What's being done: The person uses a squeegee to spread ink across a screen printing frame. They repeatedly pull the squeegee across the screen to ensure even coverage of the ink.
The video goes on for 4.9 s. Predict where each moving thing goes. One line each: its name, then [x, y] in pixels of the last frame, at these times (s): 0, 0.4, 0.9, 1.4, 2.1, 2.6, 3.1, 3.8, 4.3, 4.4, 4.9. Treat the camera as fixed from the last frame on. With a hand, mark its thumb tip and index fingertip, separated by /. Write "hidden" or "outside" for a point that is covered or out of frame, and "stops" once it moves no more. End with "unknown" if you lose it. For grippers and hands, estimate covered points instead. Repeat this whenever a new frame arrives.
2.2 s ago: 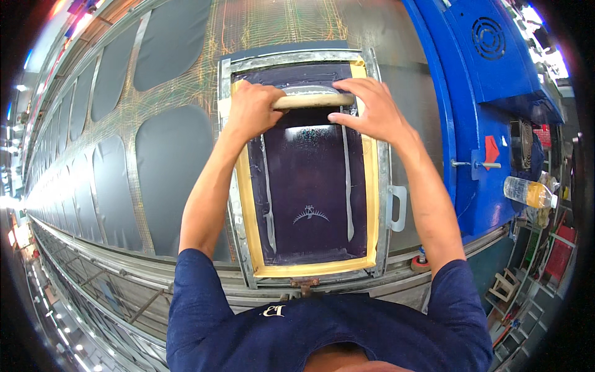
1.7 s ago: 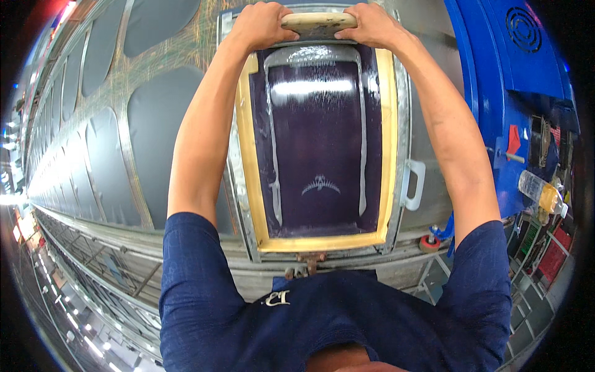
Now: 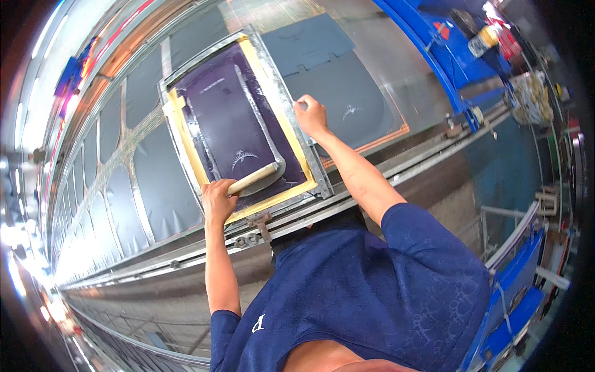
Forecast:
wooden-handled squeegee: [251, 179] [259, 187] [252, 165] [219, 78] [243, 137] [243, 139] [217, 70] [263, 178] [256, 184] [237, 187] [178, 219]
metal screen printing frame with purple mesh and yellow tape: [237, 126] [251, 132] [247, 135] [247, 135] [247, 135] [247, 135] [247, 135] [247, 135] [248, 134] [231, 138] [181, 171]
left hand: [237, 193]/[236, 184] [240, 206]/[240, 191] [234, 180]/[236, 165] [208, 92]/[205, 87] [231, 150]/[228, 142] [231, 152]/[228, 143] [211, 83]/[207, 78] [249, 193]/[244, 179] [245, 196]/[244, 185] [229, 198]/[227, 187] [171, 227]/[166, 221]
right hand: [294, 103]/[298, 103] [302, 105]/[306, 105] [303, 113]/[309, 110] [229, 77]/[230, 67] [259, 135]/[261, 125] [259, 138]/[263, 128] [232, 71]/[234, 65] [270, 165]/[274, 146] [301, 93]/[311, 98] [280, 100]/[289, 105] [214, 148]/[223, 149]

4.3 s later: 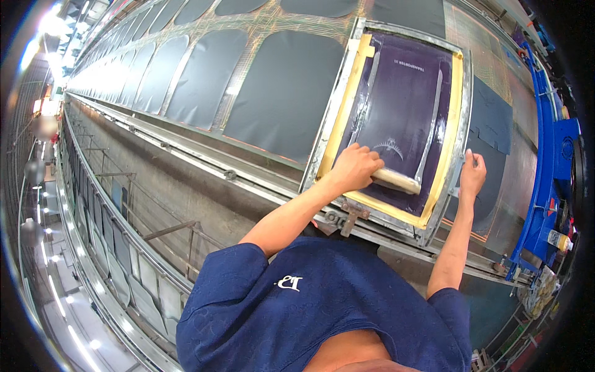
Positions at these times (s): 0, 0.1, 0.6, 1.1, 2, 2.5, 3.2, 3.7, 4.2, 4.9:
wooden-handled squeegee: [387, 177] [369, 163] [273, 130] [276, 117] [308, 56] [295, 86] [311, 50] [278, 133] [248, 123] [197, 127]
metal screen printing frame with purple mesh and yellow tape: [394, 121] [379, 109] [302, 85] [294, 86] [294, 86] [294, 86] [294, 86] [294, 86] [273, 78] [230, 75]
left hand: [367, 176]/[376, 167] [351, 163]/[360, 154] [254, 128]/[256, 119] [259, 113]/[266, 108] [294, 60]/[294, 54] [278, 88]/[278, 80] [298, 54]/[297, 49] [262, 136]/[265, 123] [231, 123]/[235, 115] [182, 129]/[188, 121]
right hand: [467, 150]/[466, 158] [454, 137]/[452, 145] [367, 106]/[370, 112] [349, 91]/[359, 91] [316, 65]/[326, 59] [309, 96]/[316, 90] [322, 61]/[330, 56] [355, 98]/[369, 100] [332, 92]/[339, 98] [273, 79]/[279, 84]

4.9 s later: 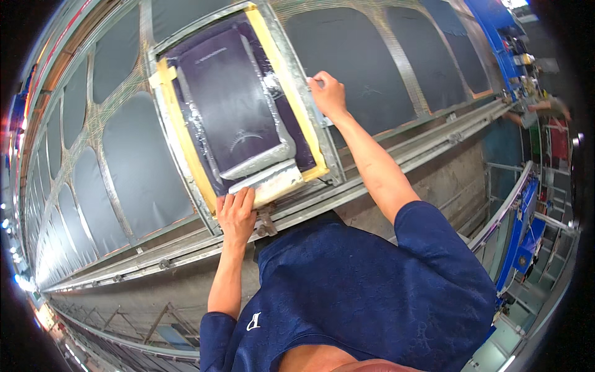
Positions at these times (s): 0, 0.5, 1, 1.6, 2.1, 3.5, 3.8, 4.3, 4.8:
wooden-handled squeegee: [268, 186] [217, 55] [212, 44] [244, 129] [210, 30] [190, 193] [166, 227] [139, 160] [120, 93]
metal screen printing frame with purple mesh and yellow tape: [236, 112] [236, 108] [236, 108] [236, 108] [236, 108] [174, 135] [143, 160] stops
left hand: [247, 206]/[251, 190] [202, 67]/[197, 65] [202, 60]/[197, 54] [230, 140]/[225, 135] [201, 45]/[196, 38] [178, 204]/[175, 196] [156, 239]/[155, 231] [131, 174]/[128, 163] [115, 109]/[112, 103]
right hand: [311, 80]/[315, 83] [248, 38]/[254, 24] [229, 49]/[232, 39] [267, 128]/[270, 116] [226, 35]/[231, 26] [240, 101]/[249, 103] [192, 128]/[201, 127] [198, 133]/[211, 128] [130, 94]/[133, 81]

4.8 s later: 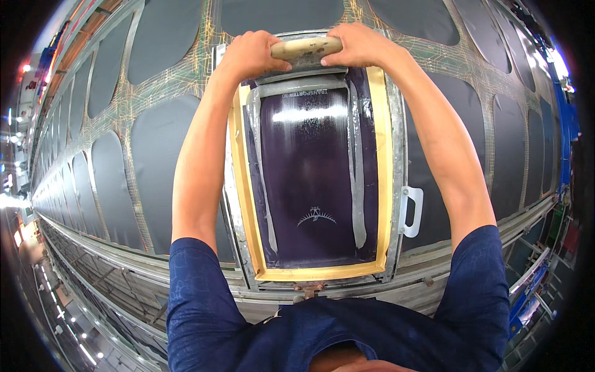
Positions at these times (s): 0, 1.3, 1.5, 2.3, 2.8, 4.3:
wooden-handled squeegee: [306, 50] [308, 47] [312, 81] [327, 247] [195, 248] [173, 146]
metal screen printing frame with purple mesh and yellow tape: [313, 163] [313, 163] [313, 163] [319, 155] [187, 173] [190, 183]
left hand: [288, 67]/[279, 54] [291, 64]/[285, 48] [295, 95]/[285, 83] [299, 253]/[301, 247] [183, 252]/[180, 249] [165, 160]/[161, 149]
right hand: [328, 63]/[332, 47] [328, 62]/[336, 48] [333, 92]/[340, 78] [417, 162]/[420, 165] [263, 166]/[273, 166] [186, 154]/[193, 140]

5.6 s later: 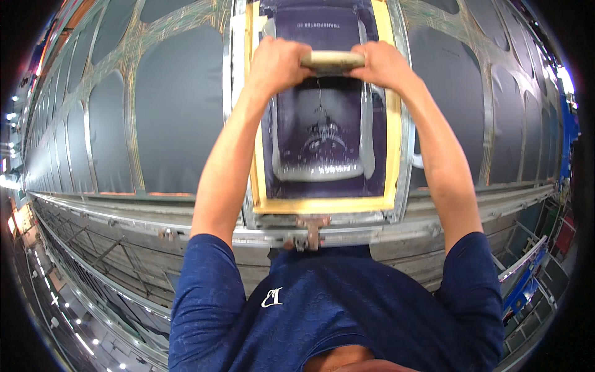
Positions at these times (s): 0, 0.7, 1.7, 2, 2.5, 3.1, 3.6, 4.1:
wooden-handled squeegee: [328, 61] [332, 178] [181, 130] [183, 46] [180, 32] [181, 136] [181, 20] [188, 161]
metal screen printing frame with purple mesh and yellow tape: [324, 100] [323, 94] [188, 110] stops
left hand: [311, 71]/[304, 62] [298, 182]/[305, 173] [163, 136]/[165, 128] [164, 61]/[164, 52] [167, 50]/[166, 39] [167, 142]/[163, 135] [169, 37]/[168, 25] [176, 165]/[172, 158]
right hand: [349, 73]/[354, 62] [425, 102]/[426, 108] [269, 103]/[280, 106] [214, 53]/[230, 35] [194, 42]/[201, 28] [200, 138]/[201, 129] [193, 28]/[205, 15] [204, 164]/[206, 151]

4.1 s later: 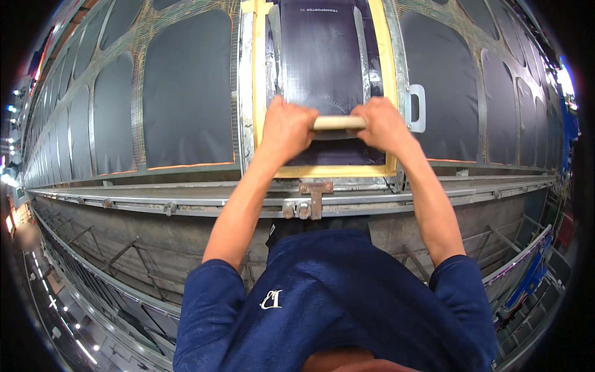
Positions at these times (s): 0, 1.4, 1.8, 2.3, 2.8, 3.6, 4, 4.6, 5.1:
wooden-handled squeegee: [333, 124] [190, 154] [190, 26] [187, 27] [186, 135] [186, 32] [187, 146] [161, 154] [118, 181]
metal screen printing frame with purple mesh and yellow tape: [324, 76] [204, 85] [195, 90] [195, 90] [195, 90] [195, 90] [195, 90] [171, 88] [122, 110]
left hand: [313, 127]/[312, 118] [174, 159]/[176, 146] [173, 38]/[174, 30] [176, 43]/[175, 34] [173, 140]/[172, 133] [176, 47]/[175, 37] [176, 153]/[175, 143] [149, 164]/[147, 153] [113, 186]/[111, 178]
right hand: [352, 129]/[355, 115] [275, 78]/[284, 84] [207, 22]/[220, 3] [200, 34]/[207, 24] [203, 133]/[205, 126] [202, 40]/[207, 29] [200, 143]/[209, 123] [227, 70]/[238, 75] [153, 93]/[163, 95]

